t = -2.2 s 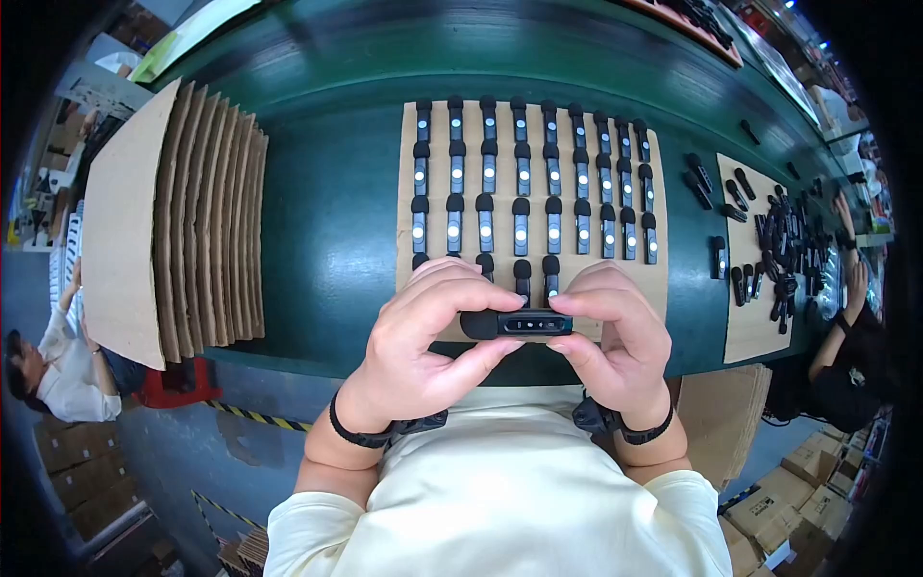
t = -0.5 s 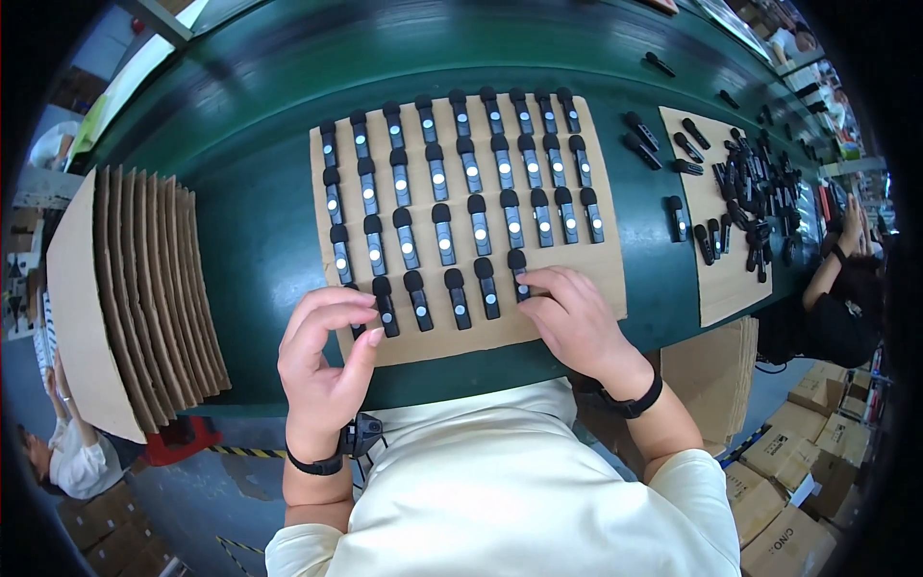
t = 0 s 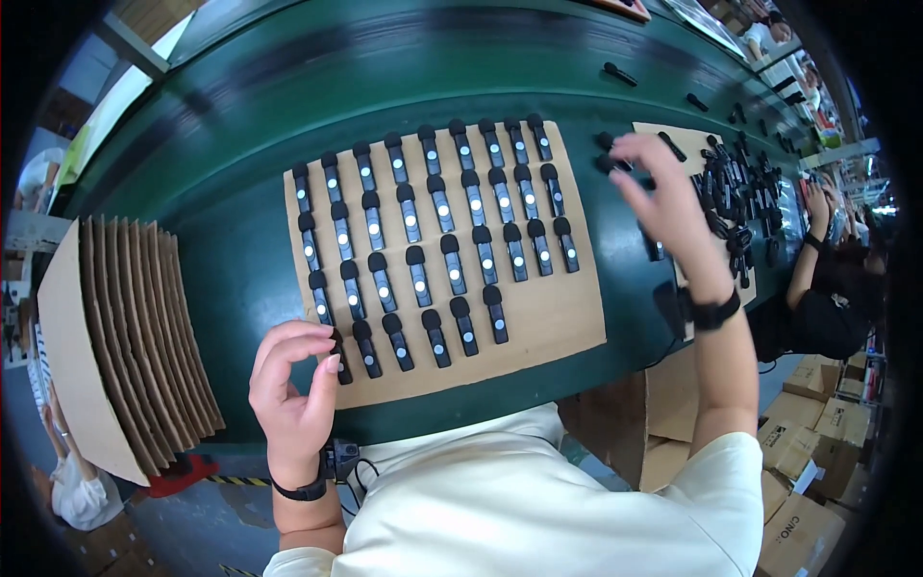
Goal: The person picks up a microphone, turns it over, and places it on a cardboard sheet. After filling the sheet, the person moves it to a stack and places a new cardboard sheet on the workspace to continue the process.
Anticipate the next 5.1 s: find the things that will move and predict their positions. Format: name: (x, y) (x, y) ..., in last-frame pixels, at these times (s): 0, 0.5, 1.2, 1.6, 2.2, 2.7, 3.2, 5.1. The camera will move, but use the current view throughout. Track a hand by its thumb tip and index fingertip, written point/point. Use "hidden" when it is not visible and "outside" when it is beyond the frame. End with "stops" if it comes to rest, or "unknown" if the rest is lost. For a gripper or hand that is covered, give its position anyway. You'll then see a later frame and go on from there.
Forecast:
small black microphone: (620, 74) (608, 70) (486, 317) (397, 416) (394, 422) (405, 410) (431, 399) (515, 301)
small black microphone: (697, 101) (697, 101) (697, 101) (697, 101) (697, 101) (697, 101) (697, 101) (593, 75)
left hand: (332, 355)/(325, 347) (318, 337)/(311, 330) (398, 369)/(394, 343) (430, 405)/(414, 369) (433, 397)/(424, 369) (435, 396)/(427, 369) (454, 386)/(440, 364) (367, 352)/(359, 341)
right hand: (619, 179)/(619, 154) (614, 82)/(618, 68) (520, 339)/(513, 300) (461, 394)/(453, 359) (451, 390)/(447, 362) (456, 385)/(453, 359) (468, 391)/(468, 368) (598, 83)/(603, 72)

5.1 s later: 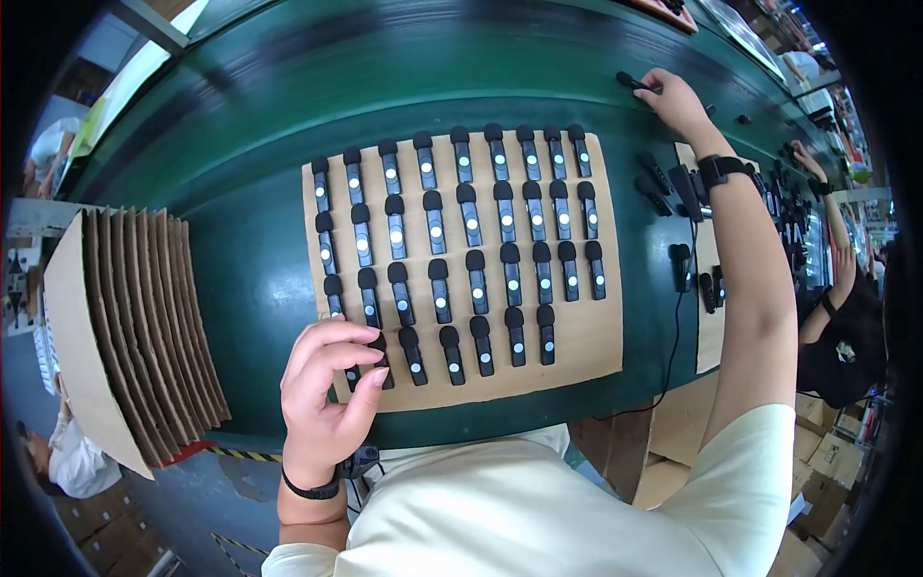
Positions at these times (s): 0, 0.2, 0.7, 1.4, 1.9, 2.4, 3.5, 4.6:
small black microphone: (635, 84) (625, 124) (477, 441) (441, 458) (443, 454) (450, 447) (573, 356) (567, 330)
left hand: (381, 368)/(373, 358) (396, 372)/(385, 360) (468, 409)/(463, 372) (462, 421)/(455, 391) (461, 420)/(454, 394) (460, 418)/(459, 396) (443, 401)/(439, 380) (402, 376)/(391, 360)
right hand: (639, 92)/(644, 81) (627, 135)/(632, 119) (508, 399)/(518, 367) (489, 413)/(482, 388) (479, 410)/(481, 390) (480, 409)/(482, 392) (582, 364)/(583, 352) (638, 145)/(632, 121)

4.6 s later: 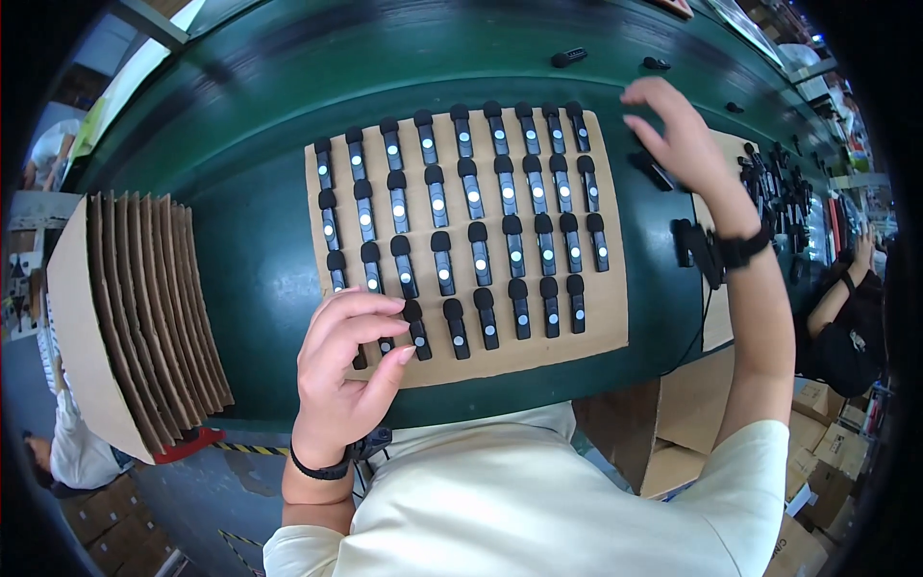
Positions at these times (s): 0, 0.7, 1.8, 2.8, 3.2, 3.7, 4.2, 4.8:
small black microphone: (568, 58) (554, 132) (453, 395) (458, 390) (484, 392) (603, 329) (606, 310) hidden
left hand: (407, 348)/(396, 330) (408, 344)/(396, 322) (455, 405)/(442, 375) (463, 402)/(452, 370) (471, 389)/(472, 368) (452, 384)/(455, 377) (418, 367)/(413, 375) (372, 390)/(367, 397)
right hand: (636, 122)/(630, 99) (591, 141)/(574, 122) (480, 405)/(485, 377) (484, 392)/(485, 375) (484, 399)/(480, 388) (597, 344)/(606, 331) (607, 341)/(609, 331) (545, 382)/(541, 358)

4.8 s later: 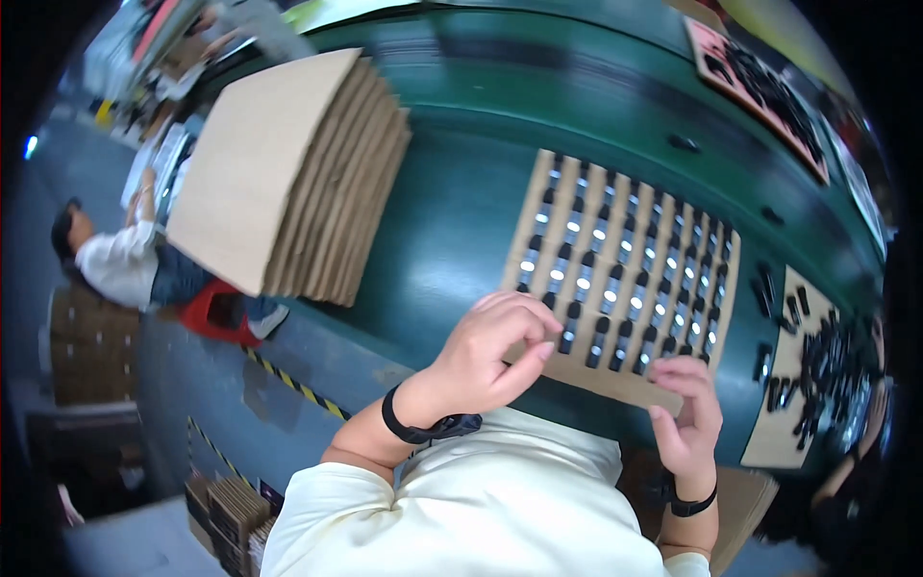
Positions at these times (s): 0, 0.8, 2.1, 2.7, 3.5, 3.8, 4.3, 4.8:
brown cardboard sheet: (260, 162) (260, 162) (366, 163) (627, 271) (620, 280) stops
small black microphone: (684, 143) (684, 143) (684, 143) (684, 143) (684, 143) (684, 143) (684, 143) (530, 93)
small black microphone: (772, 215) (772, 215) (772, 215) (772, 215) (772, 215) (772, 215) (772, 215) (643, 128)
left hand: (538, 341)/(532, 344) (159, 254)/(170, 253) (169, 261)/(168, 211) (492, 316)/(486, 293) (489, 279)/(481, 268) (499, 175)/(490, 168) (507, 97)/(504, 78) (519, 101)/(513, 90)
right hand: (651, 402)/(663, 376) (334, 177)/(335, 178) (618, 145)/(607, 144) (732, 355)/(737, 324) (721, 355)/(724, 323) (758, 319)/(764, 292) (660, 147)/(656, 130) (647, 137)/(647, 128)

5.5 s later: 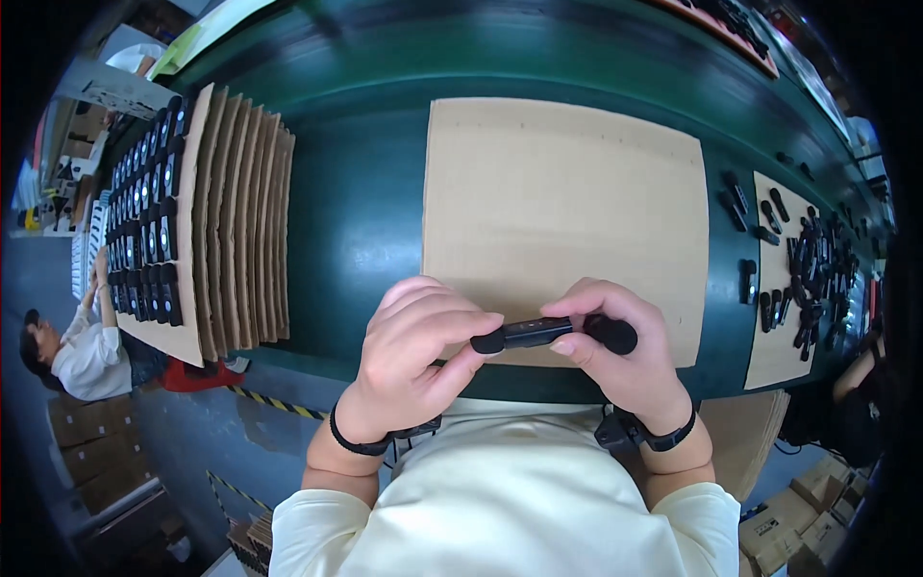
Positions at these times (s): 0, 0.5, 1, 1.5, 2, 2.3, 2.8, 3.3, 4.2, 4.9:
small black microphone: (522, 335) (522, 365) (530, 363) (539, 366) (478, 302) (434, 210) (437, 118) (447, 123) (457, 119) (457, 119)
small black microphone: (609, 332) (614, 384) (619, 386) (625, 366) (613, 323) (610, 329) (585, 310) (582, 310) (584, 305) (551, 328)
left hand: (486, 346)/(488, 321) (513, 376)/(508, 344) (529, 380)/(535, 337) (511, 369)/(532, 341) (461, 326)/(474, 294) (432, 225)/(430, 188) (438, 110)/(433, 86) (449, 110)/(448, 101) (476, 186)/(479, 159) (527, 345)/(523, 307)
right hand: (548, 347)/(545, 310) (547, 375)/(553, 342) (555, 372)/(559, 343) (566, 365)/(565, 333) (570, 325)/(564, 292) (577, 328)/(566, 304) (603, 301)/(582, 262) (599, 295)/(579, 261) (588, 321)/(584, 291) (557, 344)/(558, 307)

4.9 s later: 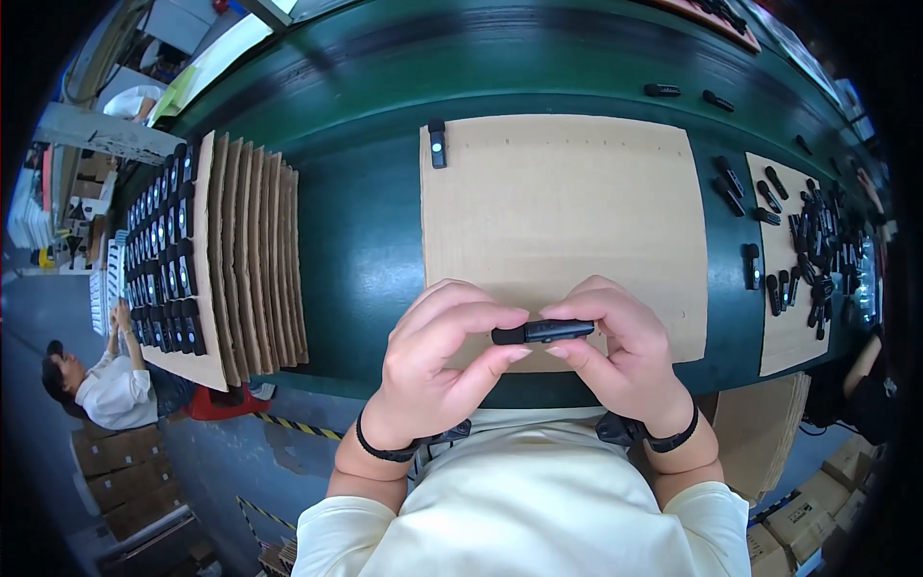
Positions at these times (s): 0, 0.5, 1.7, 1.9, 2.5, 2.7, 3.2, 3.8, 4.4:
small black microphone: (542, 332) (543, 338) (552, 345) (530, 329) (464, 148) stops
small black microphone: (662, 89) (662, 89) (662, 89) (662, 89) (662, 89) (662, 89) (662, 89) (662, 89) (469, 71)
small black microphone: (718, 100) (718, 100) (718, 100) (718, 100) (718, 100) (718, 100) (718, 100) (718, 100) (567, 71)
left hand: (522, 350)/(513, 315) (526, 358)/(520, 317) (531, 345)/(523, 306) (515, 304)/(519, 273) (465, 142)/(458, 130) (458, 122)/(455, 114) (461, 123)/(458, 116) (461, 101)/(454, 101) (470, 96)/(465, 85)
right hand: (553, 348)/(549, 312) (550, 352)/(555, 314) (567, 351)/(560, 337) (560, 344)/(546, 336) (584, 318)/(580, 292) (584, 322)/(582, 299) (608, 318)/(606, 294) (665, 169)/(654, 142) (589, 82)/(585, 68)

